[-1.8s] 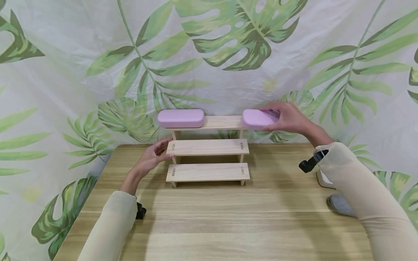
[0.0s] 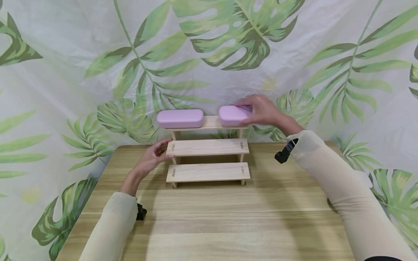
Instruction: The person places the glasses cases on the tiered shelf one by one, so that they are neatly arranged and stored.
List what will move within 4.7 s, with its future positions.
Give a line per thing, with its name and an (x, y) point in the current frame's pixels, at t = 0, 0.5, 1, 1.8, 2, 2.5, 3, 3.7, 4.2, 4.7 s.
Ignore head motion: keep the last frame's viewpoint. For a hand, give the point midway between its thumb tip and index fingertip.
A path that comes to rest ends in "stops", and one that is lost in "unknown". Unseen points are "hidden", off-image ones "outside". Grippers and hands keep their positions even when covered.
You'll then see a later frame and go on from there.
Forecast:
pink glasses case: (241, 116) (237, 116) (234, 116) (231, 116) stops
right hand: (229, 115) (225, 116) (222, 116) (219, 117) (218, 117) (218, 117) (218, 117) (226, 114) (235, 114) (247, 116)

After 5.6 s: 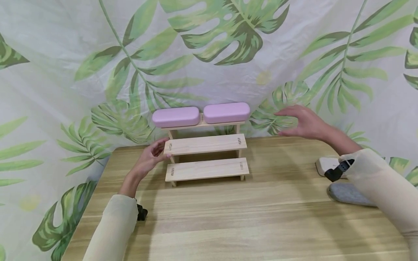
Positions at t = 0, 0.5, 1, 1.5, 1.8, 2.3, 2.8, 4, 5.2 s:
right hand: (269, 125) (282, 134) (292, 143) (303, 150) (311, 154) (319, 162) (325, 166) (327, 168) (327, 164)

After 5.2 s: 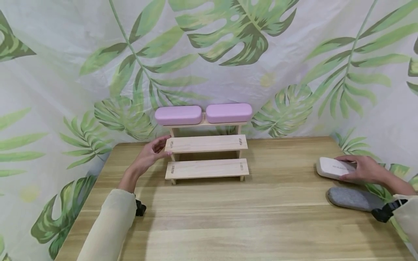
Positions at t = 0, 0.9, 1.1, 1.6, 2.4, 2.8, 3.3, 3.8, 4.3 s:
white glasses case: (342, 170) (338, 165) (335, 164) (328, 162) (314, 159) (307, 156) (298, 154) (287, 151) (278, 149)
right hand: (327, 168) (321, 163) (318, 162) (310, 160) (298, 157) (292, 155) (284, 152) (274, 150) (265, 149)

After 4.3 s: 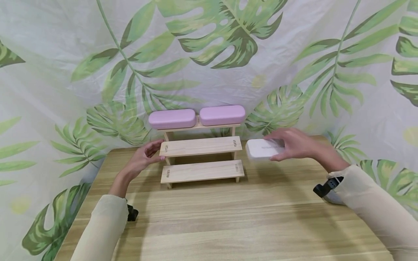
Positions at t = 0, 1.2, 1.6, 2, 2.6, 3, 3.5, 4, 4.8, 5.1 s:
white glasses case: (270, 149) (248, 144) (241, 142) (235, 139) (224, 138) (216, 137) (208, 139) (200, 139) (190, 140) (188, 141)
right hand: (258, 149) (236, 143) (230, 141) (224, 140) (214, 139) (207, 138) (198, 139) (190, 139) (180, 140) (177, 140)

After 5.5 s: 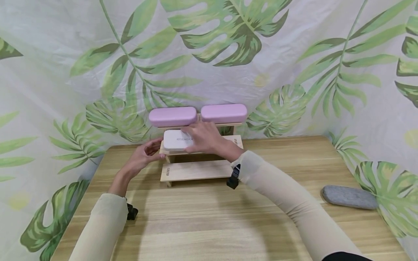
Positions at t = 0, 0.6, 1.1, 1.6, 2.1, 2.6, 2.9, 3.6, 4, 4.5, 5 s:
right hand: (176, 140) (176, 142) (175, 143) (174, 144) (174, 144) (172, 145) (171, 144) (173, 143) (182, 143) (188, 144) (189, 144)

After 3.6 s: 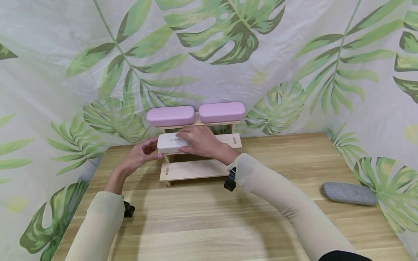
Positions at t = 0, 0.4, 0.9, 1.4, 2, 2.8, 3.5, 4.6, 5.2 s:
left hand: (155, 147) (155, 147) (155, 147) (154, 146) (153, 148) (152, 164) (157, 170) stops
right hand: (171, 143) (180, 142) (187, 143) (187, 143) (186, 143) (186, 143) (184, 142) (182, 143) (187, 142)

